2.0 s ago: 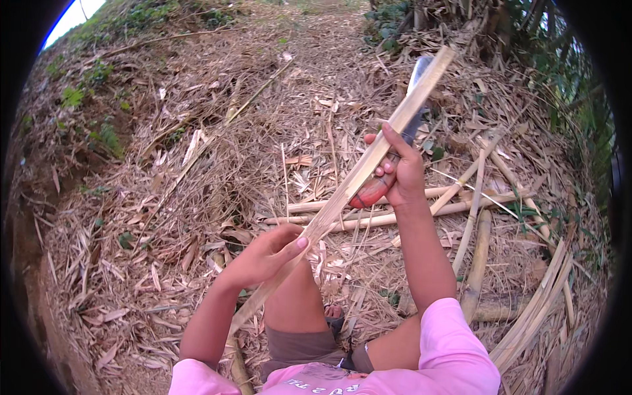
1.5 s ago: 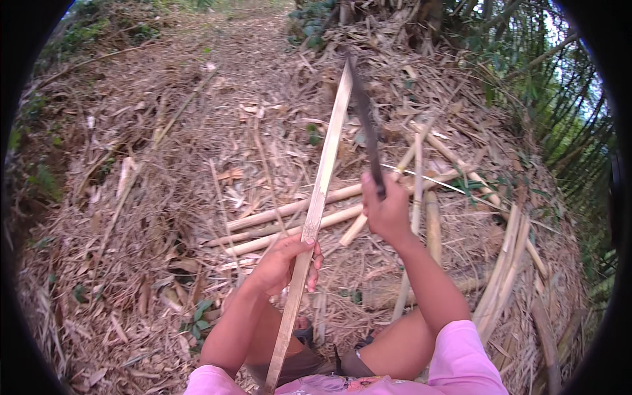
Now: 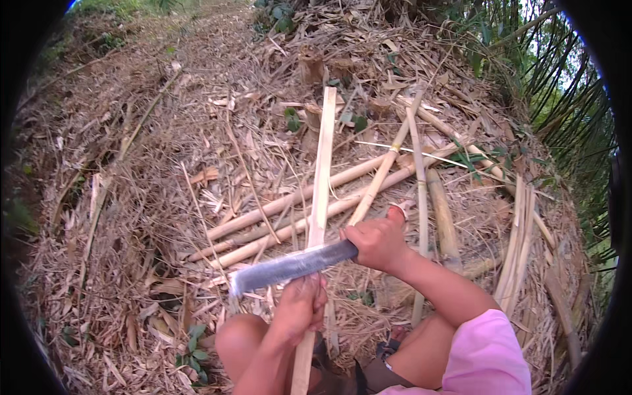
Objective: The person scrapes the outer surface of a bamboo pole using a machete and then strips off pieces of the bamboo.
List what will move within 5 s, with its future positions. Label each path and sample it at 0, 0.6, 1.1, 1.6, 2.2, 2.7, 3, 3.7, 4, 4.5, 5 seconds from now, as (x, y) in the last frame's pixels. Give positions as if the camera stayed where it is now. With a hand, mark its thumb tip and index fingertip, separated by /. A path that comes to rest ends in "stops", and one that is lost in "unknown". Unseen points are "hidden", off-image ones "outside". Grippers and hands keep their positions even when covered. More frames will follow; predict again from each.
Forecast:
flat split bamboo strip: (317, 235) (323, 222) (273, 185) (328, 215) (364, 253) (361, 262) (347, 242) (352, 251) (358, 251) (356, 249) (351, 257)
machete with orange handle: (321, 257) (357, 175) (302, 159) (326, 243) (369, 206) (380, 223) (441, 192) (351, 275) (347, 274) (347, 275) (358, 240)
left hand: (313, 269)/(323, 282) (319, 267)/(325, 276) (267, 232)/(286, 230) (320, 252)/(332, 264) (355, 295)/(359, 310) (345, 305)/(348, 319) (336, 287)/(344, 299) (340, 288)/(349, 288) (348, 293)/(356, 291) (349, 298)/(352, 292) (349, 293)/(353, 297)
right hand: (354, 223)/(358, 222) (376, 176)/(384, 176) (335, 181)/(342, 179) (357, 236)/(354, 231) (403, 197)/(402, 194) (410, 217)/(410, 213) (440, 202)/(440, 207) (379, 262)/(385, 257) (369, 284)/(389, 265) (362, 282)/(391, 266) (379, 250)/(397, 248)

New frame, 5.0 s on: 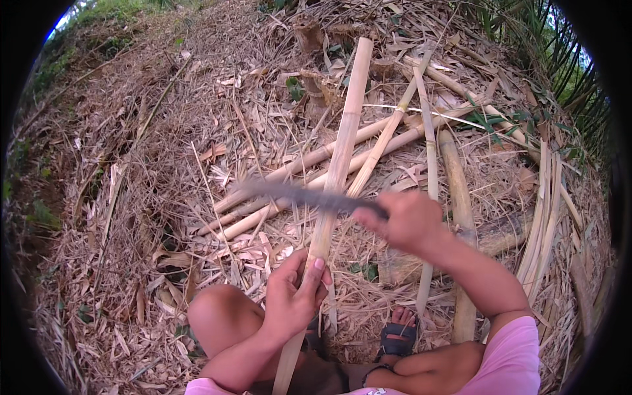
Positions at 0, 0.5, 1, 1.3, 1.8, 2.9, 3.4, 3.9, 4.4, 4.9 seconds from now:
flat split bamboo strip: (325, 222) (326, 228) (319, 223) (328, 225) (327, 225) (323, 229) (326, 228) (325, 223) (324, 219) (342, 222)
machete with orange handle: (338, 203) (358, 147) (319, 231) (322, 255) (360, 166) (319, 257) (403, 131) (320, 261) (322, 238) (399, 117)
left hand: (321, 264)/(328, 270) (319, 273)/(329, 284) (315, 272)/(327, 281) (322, 273)/(331, 278) (320, 265)/(330, 274) (308, 262)/(325, 269) (314, 269)/(329, 274) (308, 275)/(323, 279) (310, 281)/(323, 291) (323, 282)/(335, 295)
right hand: (360, 214)/(390, 214) (363, 194)/(394, 197) (338, 242)/(373, 227) (334, 268)/(372, 247) (378, 187)/(404, 203) (333, 272)/(369, 255) (415, 153)/(423, 185) (332, 278)/(370, 253) (346, 251)/(382, 227) (409, 143)/(421, 160)

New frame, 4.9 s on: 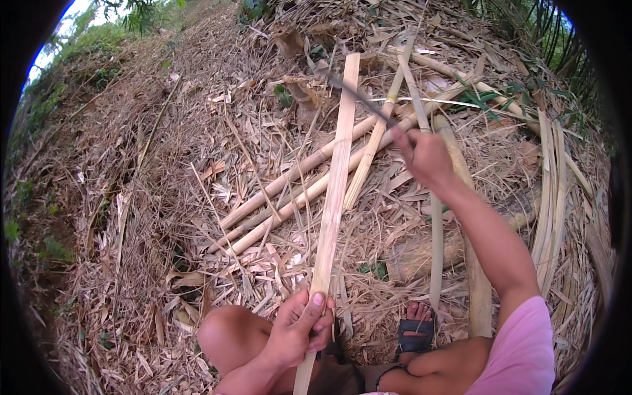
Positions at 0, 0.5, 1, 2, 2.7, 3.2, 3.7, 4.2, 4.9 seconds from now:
flat split bamboo strip: (330, 229) (323, 215) (326, 215) (323, 216) (306, 213) (308, 221) (317, 227) (341, 226) (317, 230)
machete with orange handle: (377, 112) (326, 276) (330, 231) (345, 132) (287, 234) (301, 269) (356, 110) (424, 101) (329, 265)
left hand: (317, 292)/(332, 303) (311, 289)/(326, 300) (314, 294)/(328, 306) (310, 277)/(324, 271) (287, 248)/(314, 262) (299, 266)/(318, 286) (300, 277)/(322, 298) (323, 274)/(340, 291) (305, 270)/(324, 294)
right hand: (391, 137)/(409, 152) (341, 284)/(372, 252) (353, 231)/(381, 208) (345, 184)/(345, 189) (317, 253)/(341, 238) (319, 282)/(352, 243) (378, 144)/(395, 154) (426, 102)/(427, 129) (344, 274)/(371, 242)

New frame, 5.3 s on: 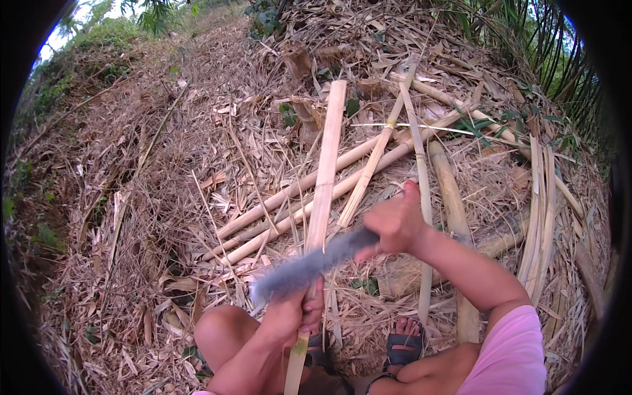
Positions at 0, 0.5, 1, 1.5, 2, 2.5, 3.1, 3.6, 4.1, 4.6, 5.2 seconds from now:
flat split bamboo strip: (316, 237) (311, 234) (323, 251) (336, 243) (309, 235) (315, 238) (330, 252) (351, 263) (330, 242) (316, 234) (317, 241)
machete with orange handle: (336, 252) (396, 138) (366, 158) (386, 150) (313, 273) (318, 273) (363, 193) (395, 167) (423, 145) (314, 263) (338, 217)
left hand: (306, 271)/(320, 290) (286, 259)/(325, 273) (290, 258)/(332, 271) (309, 281)/(326, 318) (296, 276)/(312, 293) (308, 283)/(313, 298) (317, 283)/(328, 305) (331, 300)/(337, 324) (313, 279)/(326, 298) (309, 270)/(319, 276) (308, 272)/(322, 288)
right hand: (359, 236)/(380, 213) (392, 154)/(390, 181) (341, 185)/(350, 193) (362, 162)/(364, 176) (323, 291)/(356, 264) (328, 286)/(361, 253) (374, 217)/(399, 214) (404, 178)/(418, 191) (429, 154)/(435, 177) (328, 279)/(359, 252) (357, 224)/(382, 199)

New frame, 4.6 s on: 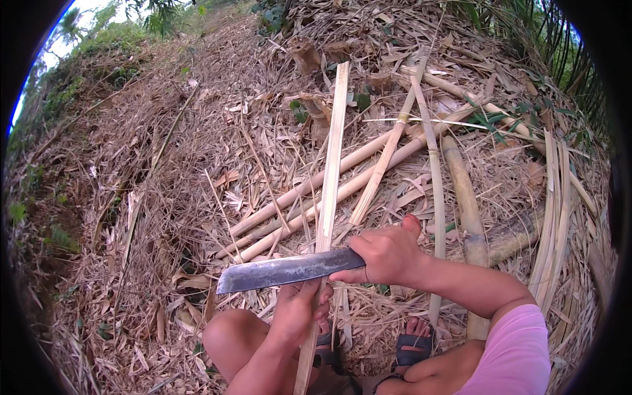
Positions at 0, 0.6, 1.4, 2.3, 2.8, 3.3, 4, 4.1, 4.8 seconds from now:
flat split bamboo strip: (324, 235) (324, 242) (336, 248) (328, 242) (329, 247) (319, 253) (335, 257) (344, 263) (328, 241)
machete with orange handle: (321, 264) (347, 216) (366, 188) (359, 180) (355, 175) (343, 224) (364, 212) (400, 148) (414, 151)
left hand: (316, 271)/(327, 277) (315, 273)/(329, 290) (319, 296)/(326, 312) (314, 273)/(327, 288) (318, 283)/(328, 301) (312, 281)/(322, 300) (318, 293)/(327, 309) (327, 294)/(333, 309) (314, 281)/(322, 304)
right hand: (335, 280)/(367, 253) (366, 224)/(391, 198) (379, 193)/(408, 186) (385, 196)/(395, 205) (365, 193)/(392, 193) (358, 220)/(379, 206) (377, 184)/(400, 186) (401, 165)/(422, 174) (420, 158)/(436, 177)

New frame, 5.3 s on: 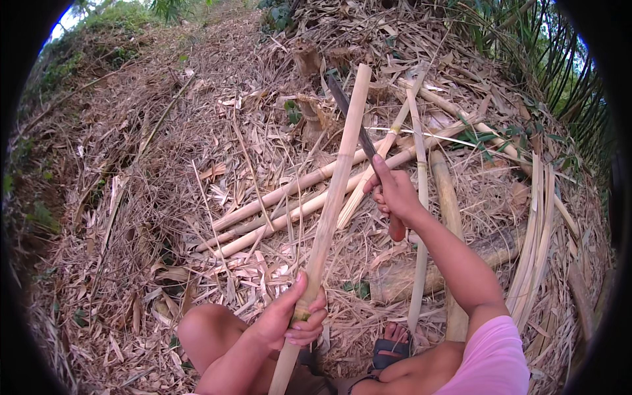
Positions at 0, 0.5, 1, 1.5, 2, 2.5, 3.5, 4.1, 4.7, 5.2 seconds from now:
flat split bamboo strip: (324, 235) (326, 242) (326, 255) (289, 216) (257, 182) (285, 212) (245, 196) (249, 147) (258, 156) (258, 163)
machete with orange handle: (368, 148) (382, 170) (368, 191) (354, 187) (348, 179) (337, 188) (298, 166) (302, 137) (284, 170) (267, 179)
left hand: (298, 271)/(311, 312) (301, 269)/(323, 311) (311, 268)/(330, 297) (282, 245)/(280, 239) (277, 166)/(277, 171) (287, 218)/(285, 214) (213, 203)/(215, 191) (200, 137)/(220, 162) (212, 163)/(233, 184) (216, 171)/(234, 193)
right hand: (377, 159)/(371, 193) (377, 160)/(357, 189) (350, 188)/(362, 200) (336, 185)/(330, 196) (330, 183)/(326, 188) (323, 189)/(324, 207) (284, 165)/(286, 173) (288, 130)/(289, 148) (293, 174)/(305, 186) (283, 177)/(296, 185)

